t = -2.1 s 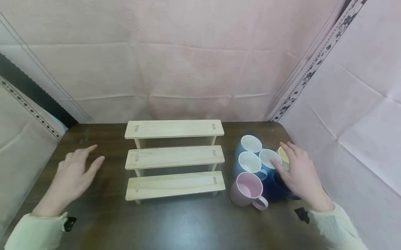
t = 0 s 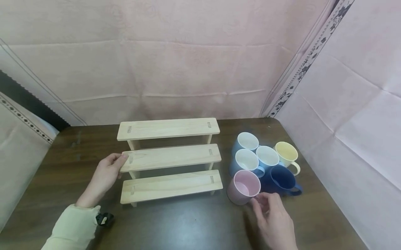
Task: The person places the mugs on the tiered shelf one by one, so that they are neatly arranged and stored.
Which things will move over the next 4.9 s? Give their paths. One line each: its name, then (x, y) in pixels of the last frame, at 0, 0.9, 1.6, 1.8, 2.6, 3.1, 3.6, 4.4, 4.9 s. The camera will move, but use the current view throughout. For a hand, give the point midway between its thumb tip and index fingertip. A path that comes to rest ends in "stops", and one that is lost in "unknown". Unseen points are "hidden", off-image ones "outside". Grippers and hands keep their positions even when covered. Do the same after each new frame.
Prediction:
pink mug: (244, 187) (244, 187) (244, 187) (244, 188) (246, 182) (232, 169) (215, 159) (193, 141) (191, 136)
right hand: (255, 199) (258, 199) (260, 200) (260, 200) (265, 191) (252, 177) (235, 164) (211, 142) (210, 137)

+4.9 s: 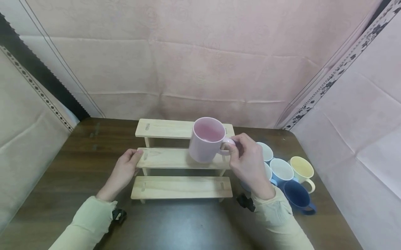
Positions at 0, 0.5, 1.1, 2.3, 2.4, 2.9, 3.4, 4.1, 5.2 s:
pink mug: (207, 140) (198, 132) (186, 121) (175, 116) stops
right hand: (227, 143) (217, 135) (203, 124) (190, 120) (189, 121) (186, 122) (189, 121) (266, 145) (305, 176)

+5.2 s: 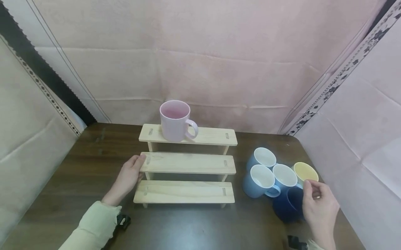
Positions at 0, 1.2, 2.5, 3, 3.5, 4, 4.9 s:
dark blue mug: (290, 204) (290, 204) (292, 208) (293, 210) (293, 211) (300, 211) (309, 214)
right hand: (308, 182) (317, 200) (311, 217) (313, 219) (315, 220) (324, 220) (334, 217)

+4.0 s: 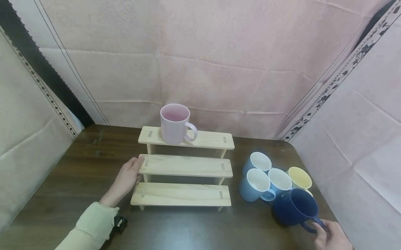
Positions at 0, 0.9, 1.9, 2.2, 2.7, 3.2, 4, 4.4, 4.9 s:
dark blue mug: (295, 207) (304, 202) (291, 187) (281, 181) (272, 171) (260, 160) (245, 153) (245, 150) (239, 144)
right hand: (317, 223) (326, 219) (312, 200) (301, 194) (292, 183) (278, 170) (263, 161) (264, 157) (257, 150)

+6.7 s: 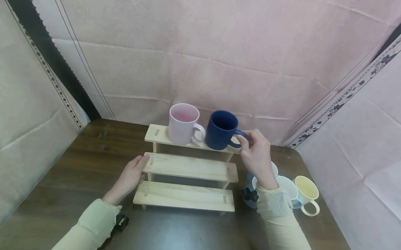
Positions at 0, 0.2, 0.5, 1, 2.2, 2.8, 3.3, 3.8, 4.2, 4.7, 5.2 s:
light blue mug with white inside: (251, 191) (251, 191) (251, 191) (251, 191) (251, 191) (251, 191) (251, 191) (251, 191) (251, 191) (251, 191) (266, 194)
right hand: (236, 135) (234, 135) (233, 134) (232, 133) (281, 182) (282, 193) (278, 195) (281, 196) (283, 200) (279, 201) (277, 201)

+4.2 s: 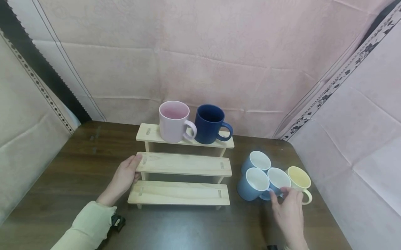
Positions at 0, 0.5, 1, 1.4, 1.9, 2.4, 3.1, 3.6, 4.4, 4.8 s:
light blue mug with white inside: (253, 184) (253, 184) (253, 183) (252, 183) (252, 184) (251, 184) (251, 188) (254, 191) (257, 195) (254, 195)
right hand: (277, 192) (273, 193) (271, 193) (272, 194) (272, 195) (268, 198) (264, 201) (270, 201) (269, 207) (268, 207)

